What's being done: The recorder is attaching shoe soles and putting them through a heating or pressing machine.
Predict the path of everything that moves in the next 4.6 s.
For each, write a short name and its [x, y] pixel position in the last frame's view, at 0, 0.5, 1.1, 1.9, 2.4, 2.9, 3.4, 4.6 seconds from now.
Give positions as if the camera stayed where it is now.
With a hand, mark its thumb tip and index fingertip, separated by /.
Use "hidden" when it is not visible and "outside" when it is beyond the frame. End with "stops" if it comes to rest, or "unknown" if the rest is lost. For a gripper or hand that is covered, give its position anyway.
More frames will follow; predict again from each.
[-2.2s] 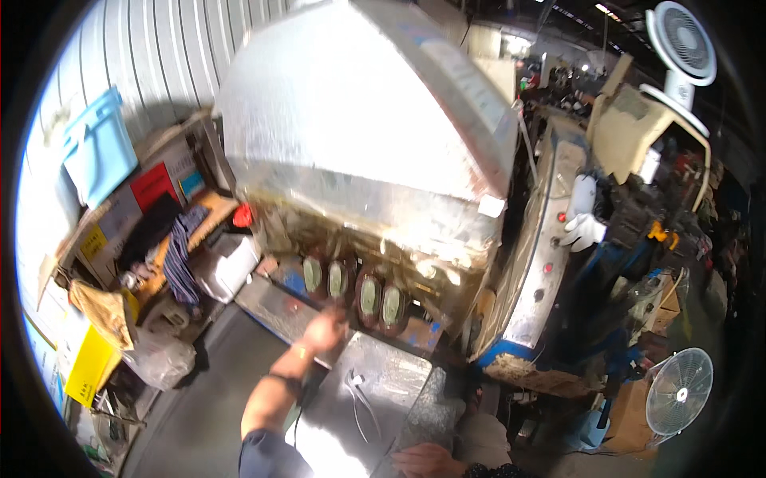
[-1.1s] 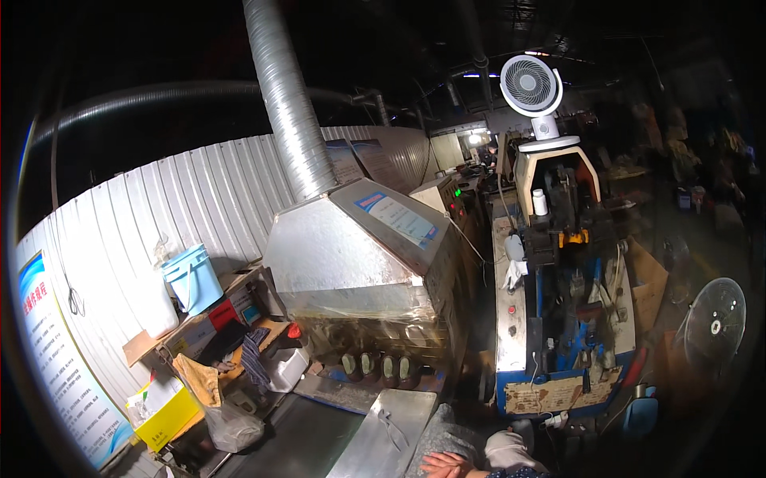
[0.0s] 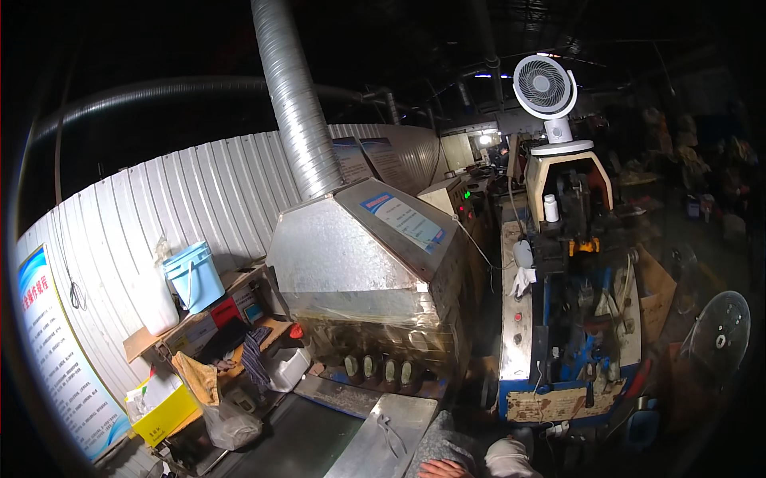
brown leather shoe on a green last: hidden hidden hidden outside outside outside [295, 451] outside
left hand: outside outside [463, 467]/[462, 463] outside/[453, 477] outside outside [275, 448]/[272, 450] [426, 449]/[447, 452]

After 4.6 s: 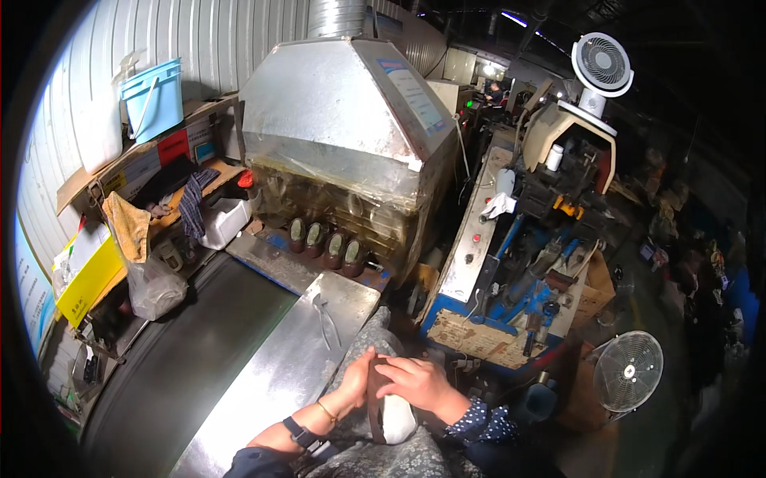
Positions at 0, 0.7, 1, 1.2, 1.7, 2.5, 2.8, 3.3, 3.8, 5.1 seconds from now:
brown leather shoe on a green last: [390, 409] [377, 387] [376, 384] [386, 376] [378, 385] [368, 357] [448, 318] [574, 235] [572, 240] hidden
left hand: [371, 348]/[391, 357] [369, 366]/[364, 350] [373, 369]/[367, 354] [373, 363]/[368, 351] [349, 353]/[355, 357] [324, 339]/[346, 339] [387, 383]/[386, 364] [378, 402]/[379, 397] [378, 403]/[381, 397] [171, 438]/[156, 441]
right hand: [379, 393]/[380, 368] [400, 372]/[388, 376] [386, 381]/[386, 392] [381, 374]/[389, 375] [374, 377]/[385, 370] [382, 345]/[377, 336] [461, 356]/[460, 330] [570, 258]/[578, 239] [551, 272]/[564, 247] [463, 347]/[462, 343]

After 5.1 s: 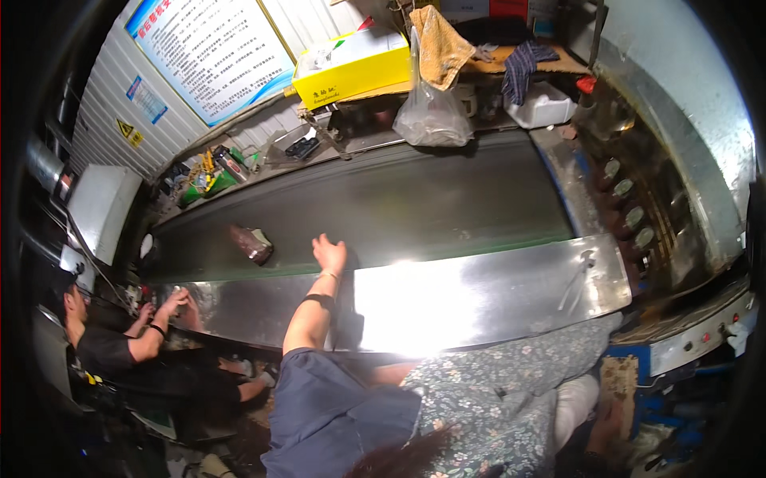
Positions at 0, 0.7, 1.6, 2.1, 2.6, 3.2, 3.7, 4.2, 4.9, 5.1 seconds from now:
brown leather shoe on a green last: [251, 244] [289, 244] [474, 235] [565, 406] [568, 399] [560, 386] [562, 374] [557, 367] [560, 372] [560, 364]
left hand: [341, 244]/[324, 236] [309, 234]/[316, 234] [455, 235]/[452, 215] [589, 320]/[591, 338] [568, 378]/[589, 352] [577, 359]/[586, 341] [564, 335]/[557, 337] [544, 357]/[535, 349] [544, 376]/[554, 336] [536, 382]/[549, 348]
right hand: [612, 410]/[616, 405] [580, 429]/[583, 428] [594, 402]/[597, 397] [557, 369]/[579, 354] [551, 389]/[561, 379] [569, 368]/[573, 367] [560, 371]/[571, 368] [550, 369]/[563, 367] [604, 331]/[587, 322] [610, 317]/[594, 310]

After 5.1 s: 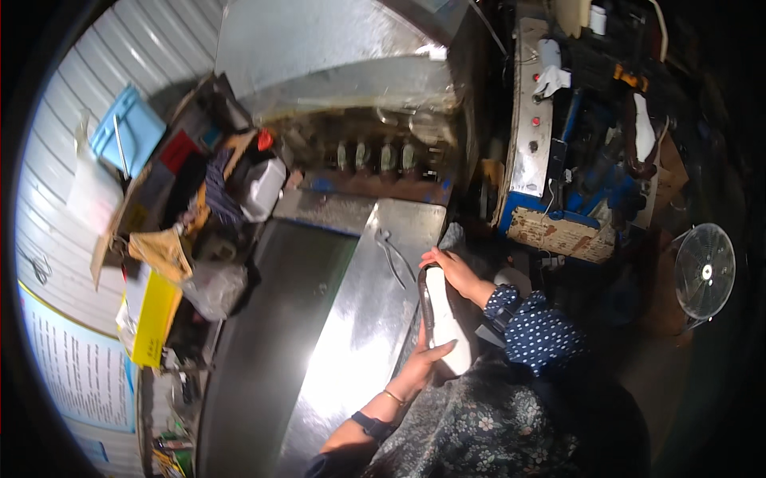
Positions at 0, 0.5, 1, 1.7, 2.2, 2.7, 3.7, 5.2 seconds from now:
brown leather shoe on a green last: [640, 134] [642, 121] [576, 179] [500, 342] [473, 226] [445, 178] [429, 171] [429, 171]
brown leather shoe on a green last: [443, 320] [371, 304] [366, 308] [366, 308] [366, 308] [366, 308] [366, 308] [655, 116]
left hand: [450, 346]/[432, 316] [386, 347]/[357, 322] [465, 322]/[462, 305] [501, 339]/[497, 311] [428, 270]/[417, 257] [430, 267]/[419, 251] [435, 293]/[435, 279] [474, 324]/[474, 311]
right hand: [435, 248]/[422, 260] [624, 146]/[642, 124] [583, 233]/[601, 190] [545, 325]/[516, 308] [530, 230]/[517, 223] [435, 176]/[456, 171] [490, 305]/[487, 298] [650, 152]/[657, 122]

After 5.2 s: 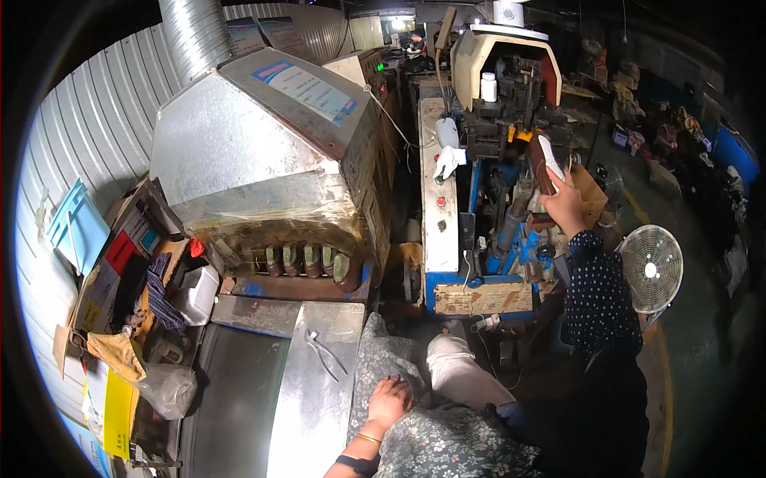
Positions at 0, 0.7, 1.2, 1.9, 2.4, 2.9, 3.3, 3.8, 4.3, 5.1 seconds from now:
brown leather shoe on a green last: [545, 163] [530, 175] hidden hidden [529, 155] [529, 155] [529, 155] [527, 151] [533, 168] [373, 415]
left hand: [411, 399]/[408, 388] [410, 398]/[408, 387] [420, 389]/[416, 385] [425, 383]/[421, 380] [415, 397]/[414, 387] [407, 394]/[407, 386] [410, 404]/[413, 394] [406, 395]/[405, 386] [410, 396]/[410, 390] [336, 410]/[351, 402]
right hand: [546, 198]/[549, 167] [524, 208]/[528, 178] [454, 225]/[448, 185] [451, 351]/[447, 345] [422, 397]/[422, 394] [418, 400]/[408, 394] [452, 311]/[442, 303] [516, 164]/[531, 145] [532, 204]/[540, 172] [393, 439]/[385, 410]

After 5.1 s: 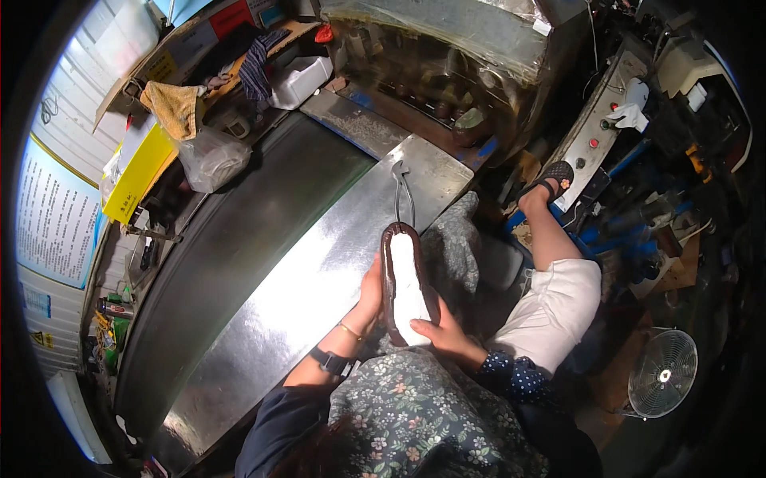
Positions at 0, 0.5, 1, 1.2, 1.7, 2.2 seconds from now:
brown leather shoe on a green last: [407, 284] [407, 264] [402, 258] [378, 177] [395, 117] [395, 117]
left hand: [377, 257]/[396, 258] [392, 242]/[382, 254] [353, 245]/[369, 255] [341, 175]/[350, 181] [444, 158]/[440, 140] [465, 189]/[454, 174]
right hand: [411, 324]/[422, 288] [398, 299]/[424, 269] [472, 258]/[470, 214] [502, 229]/[508, 208] [499, 240]/[503, 221] [582, 199]/[581, 202]

